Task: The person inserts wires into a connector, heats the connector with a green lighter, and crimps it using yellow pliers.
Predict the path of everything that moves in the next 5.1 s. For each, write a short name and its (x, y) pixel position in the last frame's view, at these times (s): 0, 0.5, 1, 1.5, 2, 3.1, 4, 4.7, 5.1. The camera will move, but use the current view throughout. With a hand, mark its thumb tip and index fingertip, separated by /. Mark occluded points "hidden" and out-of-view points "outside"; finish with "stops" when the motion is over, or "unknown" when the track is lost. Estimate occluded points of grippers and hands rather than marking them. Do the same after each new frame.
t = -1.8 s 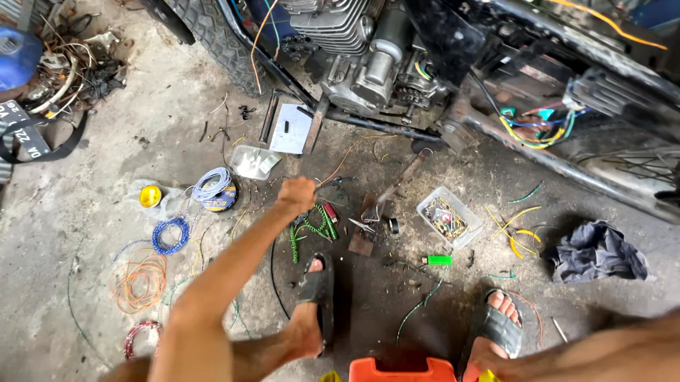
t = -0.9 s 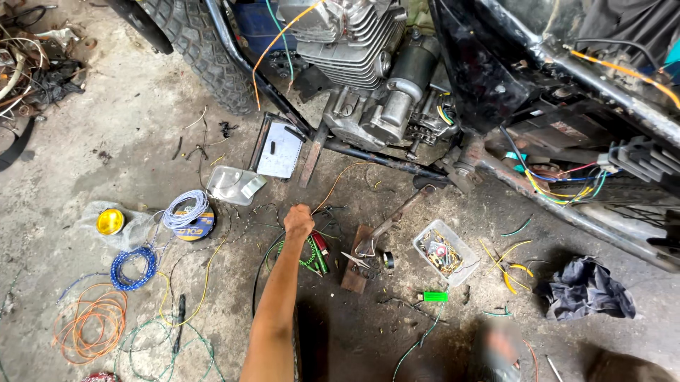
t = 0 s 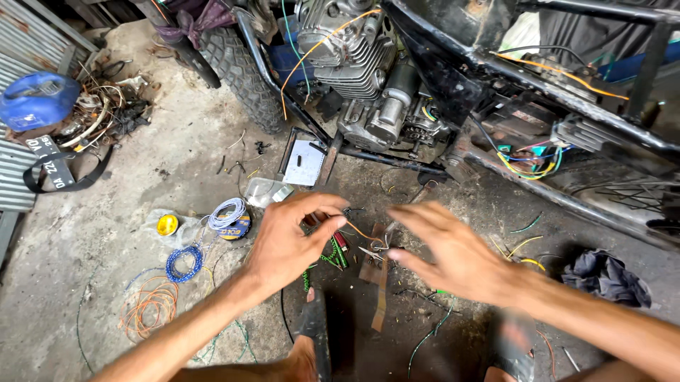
short orange wire: (363, 233) (350, 206) (357, 193) (395, 180) (462, 313) (475, 286) (502, 255) (544, 253) (538, 251)
small black wire sleeve: hidden hidden hidden hidden hidden (361, 237) (418, 207) (489, 227) (490, 228)
left hand: (343, 221)/(346, 205) (264, 170)/(258, 165) (239, 162)/(230, 150) (346, 177)/(339, 160) (455, 224)/(455, 208) (367, 239)/(369, 240) (413, 216)/(415, 209) (484, 231)/(493, 221) (483, 229)/(493, 219)
right hand: (395, 256)/(390, 220) (447, 257)/(452, 278) (499, 247)/(490, 239) (466, 257)/(459, 245) (455, 229)/(442, 228) (464, 227)/(460, 235) (479, 245)/(476, 242) (519, 245)/(513, 241) (514, 243)/(508, 240)

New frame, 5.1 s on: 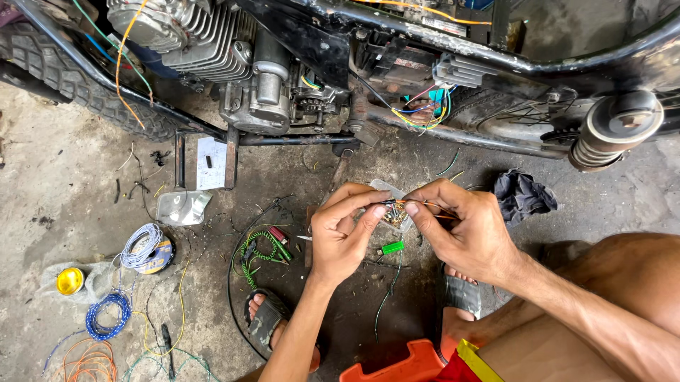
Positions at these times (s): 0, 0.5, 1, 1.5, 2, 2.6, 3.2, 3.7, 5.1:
short orange wire: (438, 213) (432, 212) (416, 201) (408, 214) (415, 209) (409, 208) (389, 198) (385, 198) (437, 212)
small black wire sleeve: (388, 202) (384, 204) (388, 203) (395, 207) (402, 209) (398, 208) (400, 198) (396, 198) (418, 195)
left hand: (382, 204)/(389, 191) (377, 204)/(388, 193) (388, 207)/(392, 191) (393, 213)/(392, 201) (399, 217)/(397, 201) (384, 210)/(390, 201) (303, 185)/(304, 173) (299, 249)/(297, 246) (362, 207)/(367, 193)

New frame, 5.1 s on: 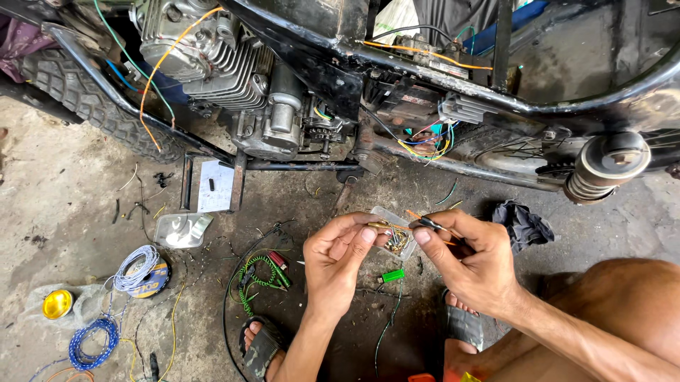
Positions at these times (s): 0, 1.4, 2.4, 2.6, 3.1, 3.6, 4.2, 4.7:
short orange wire: (446, 240) (426, 225) (346, 216) (349, 216) (332, 216) (389, 223) (409, 259) (308, 192)
small black wire sleeve: (427, 223) (410, 214) (396, 232) (396, 226) hidden hidden hidden hidden
small yellow wire sleeve: (379, 224) (395, 232) (386, 238) (386, 236) (361, 228) hidden hidden hidden
left hand: (373, 233)/(377, 220) (399, 239)/(399, 224) (327, 209)/(330, 197) (319, 205)/(321, 195) (287, 203)/(292, 195) (382, 220)/(382, 213) (400, 225)/(398, 210) (311, 201)/(310, 189)
right hand: (419, 235)/(418, 236) (415, 236)/(418, 243) (405, 237)/(404, 258) (414, 220)/(402, 252) (411, 231)/(395, 252) (398, 232)/(387, 253) (404, 225)/(402, 256) (389, 267)/(386, 267)

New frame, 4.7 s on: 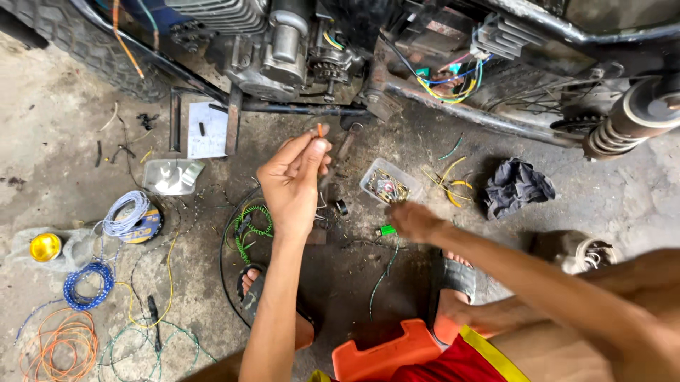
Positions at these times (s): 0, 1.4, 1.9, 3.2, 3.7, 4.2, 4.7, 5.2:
short orange wire: (320, 132) (357, 55) (354, 50) (359, 66) (356, 55) (374, 70) stops
green lighter: (388, 230) (491, 43) (462, 44) (469, 51) (428, 79) (411, 92) stops
left hand: (323, 141)/(323, 127) (342, 57)/(348, 42) (348, 67)/(352, 48) (353, 81)/(355, 64) (341, 67)/(345, 54) (355, 82)/(362, 70) (351, 84)/(360, 73) (348, 86)/(357, 75)
right hand: (392, 220)/(388, 220) (377, 59)/(370, 50) (368, 50)/(364, 47) (374, 51)/(371, 52) (411, 48)/(375, 95) (394, 70)/(367, 115) (398, 75)/(359, 107) (404, 76)/(362, 105)

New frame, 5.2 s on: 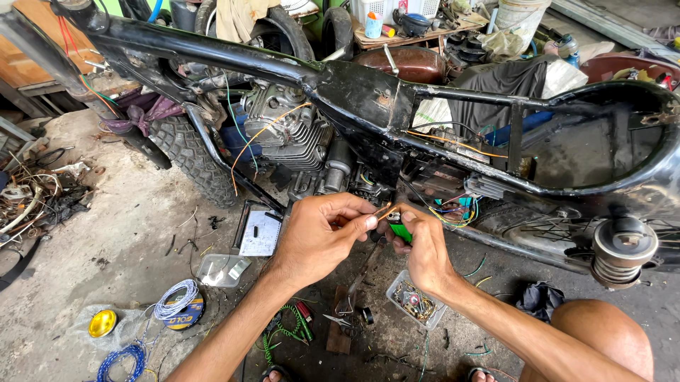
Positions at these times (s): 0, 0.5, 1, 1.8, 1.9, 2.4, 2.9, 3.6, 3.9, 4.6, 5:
short orange wire: (382, 212) (381, 213) (381, 214) (383, 217) (383, 217) (382, 221) (384, 230) (372, 223) (381, 224) (385, 226) (385, 227)
green lighter: (401, 229) (399, 231) (400, 229) (401, 229) (400, 229) (421, 216) (427, 221) (405, 247) (399, 245) stops
left hand: (369, 219)/(375, 213) (368, 220)/(374, 214) (369, 222)/(375, 216) (372, 224)/(376, 217) (371, 224)/(376, 217) (368, 225)/(374, 219) (371, 231)/(376, 227) (356, 229)/(363, 223) (367, 229)/(373, 223) (372, 231)/(378, 226) (372, 232)/(378, 228)
right hand: (406, 215)/(379, 230) (405, 215)/(378, 230) (407, 214)/(380, 230) (407, 216)/(381, 231) (406, 216)/(381, 231) (396, 220)/(385, 213) (396, 226)/(393, 229) (400, 224)/(376, 247) (398, 222)/(371, 230) stops

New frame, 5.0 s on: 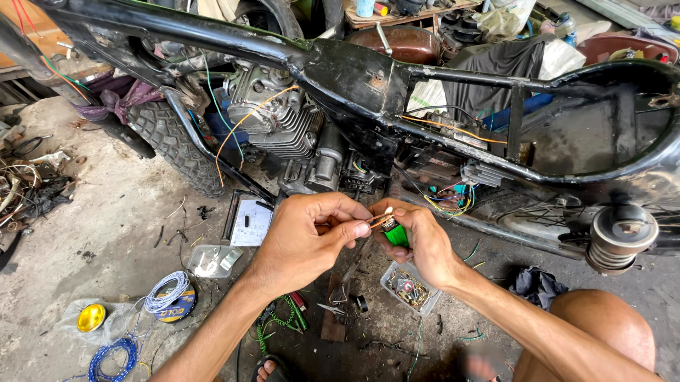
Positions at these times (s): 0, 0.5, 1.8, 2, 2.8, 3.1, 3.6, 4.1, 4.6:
short orange wire: (378, 220) (375, 221) (371, 214) (254, 242) (266, 241) stops
small yellow wire sleeve: hidden hidden hidden (267, 235) (284, 234) stops
green lighter: (395, 233) (417, 213) (436, 221) (418, 225) (406, 239) (407, 239) (409, 238) stops
left hand: (364, 225)/(370, 220) (361, 226)/(368, 219) (356, 223)/(367, 217) (357, 215)/(373, 208) (370, 225)/(389, 222) stops
right hand: (395, 215)/(367, 220) (403, 215)/(379, 211) (400, 222)/(392, 216) (415, 210)/(388, 225) (414, 218)/(384, 232) (415, 217)/(386, 231) (416, 217)/(386, 241) (416, 218)/(386, 240) (422, 217)/(388, 239)

